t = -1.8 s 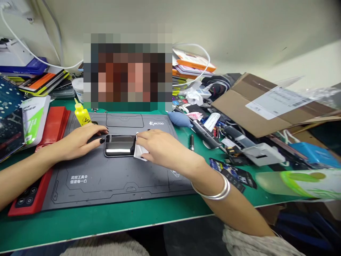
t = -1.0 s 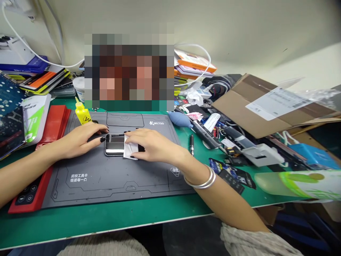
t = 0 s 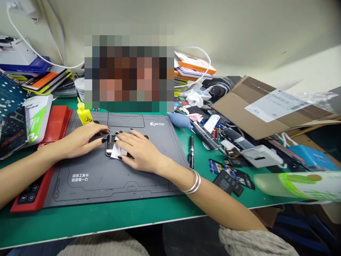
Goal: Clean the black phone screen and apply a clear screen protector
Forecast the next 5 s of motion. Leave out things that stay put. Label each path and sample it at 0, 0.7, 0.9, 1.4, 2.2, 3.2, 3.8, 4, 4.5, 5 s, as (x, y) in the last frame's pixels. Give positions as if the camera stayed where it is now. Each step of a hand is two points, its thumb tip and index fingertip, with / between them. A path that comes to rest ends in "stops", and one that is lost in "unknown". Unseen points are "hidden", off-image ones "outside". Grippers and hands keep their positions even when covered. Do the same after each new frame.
right hand: (120, 156)/(115, 145) (120, 155)/(115, 151) (120, 155)/(112, 150) (121, 152)/(118, 150) (121, 151)/(119, 148) (120, 157)/(114, 151) (122, 155)/(117, 145) (122, 156)/(117, 144) (121, 155)/(117, 146) (130, 144)/(121, 149)

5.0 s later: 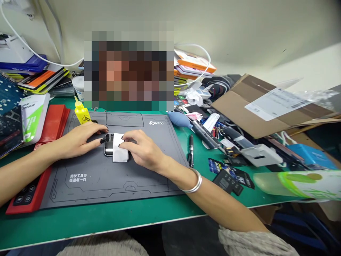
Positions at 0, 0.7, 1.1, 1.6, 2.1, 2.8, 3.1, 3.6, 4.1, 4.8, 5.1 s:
white cleaning wipe: (120, 148) (120, 148) (120, 148) (116, 142) (110, 141) (109, 145) (108, 146) (109, 143) (109, 143) (109, 140) (109, 143)
right hand: (129, 143)/(119, 148) (130, 144)/(121, 153) (126, 147)/(120, 151) (119, 156)/(114, 149) (112, 157)/(109, 146) (114, 155)/(109, 149) (113, 155)/(108, 148) (115, 150)/(109, 146) (115, 149)/(109, 147) (113, 148)/(108, 142) (113, 147)/(108, 146)

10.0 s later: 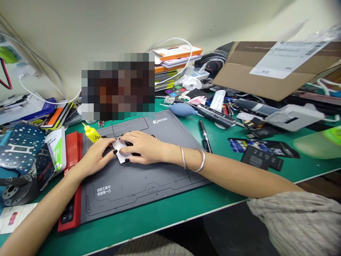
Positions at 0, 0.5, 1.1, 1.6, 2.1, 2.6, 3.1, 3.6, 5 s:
white cleaning wipe: (121, 150) (122, 153) (121, 154) (123, 151) (126, 156) (127, 156) (125, 154) (124, 157) (126, 150)
right hand: (127, 159)/(123, 154) (128, 162)/(122, 160) (128, 169)/(121, 160) (128, 161)/(122, 157) (129, 168)/(124, 161) (129, 168)/(125, 161) (129, 171)/(122, 159) (128, 174)/(121, 163) (125, 164)/(123, 155)

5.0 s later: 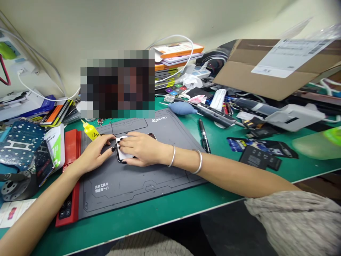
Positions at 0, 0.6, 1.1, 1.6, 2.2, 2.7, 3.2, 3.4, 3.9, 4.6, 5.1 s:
white cleaning wipe: (124, 149) (126, 154) (121, 154) (121, 152) (133, 148) (133, 148) (131, 149) (123, 152) (125, 149) (132, 154) (126, 154)
right hand: (123, 162)/(121, 153) (125, 169)/(124, 161) (126, 170)/(119, 159) (126, 167)/(119, 156) (127, 159)/(131, 155) (127, 160)/(131, 155) (127, 162)/(130, 155) (126, 168)/(120, 157) (126, 164)/(124, 154) (128, 165)/(133, 161) (128, 166)/(125, 161)

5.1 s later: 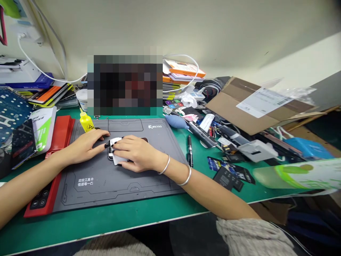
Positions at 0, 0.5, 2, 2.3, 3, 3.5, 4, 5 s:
right hand: (117, 163)/(116, 158) (116, 167)/(110, 156) (116, 170)/(114, 157) (115, 162)/(116, 152) (116, 171)/(110, 158) (116, 171)/(111, 158) (116, 171)/(110, 160) (115, 171)/(108, 156)

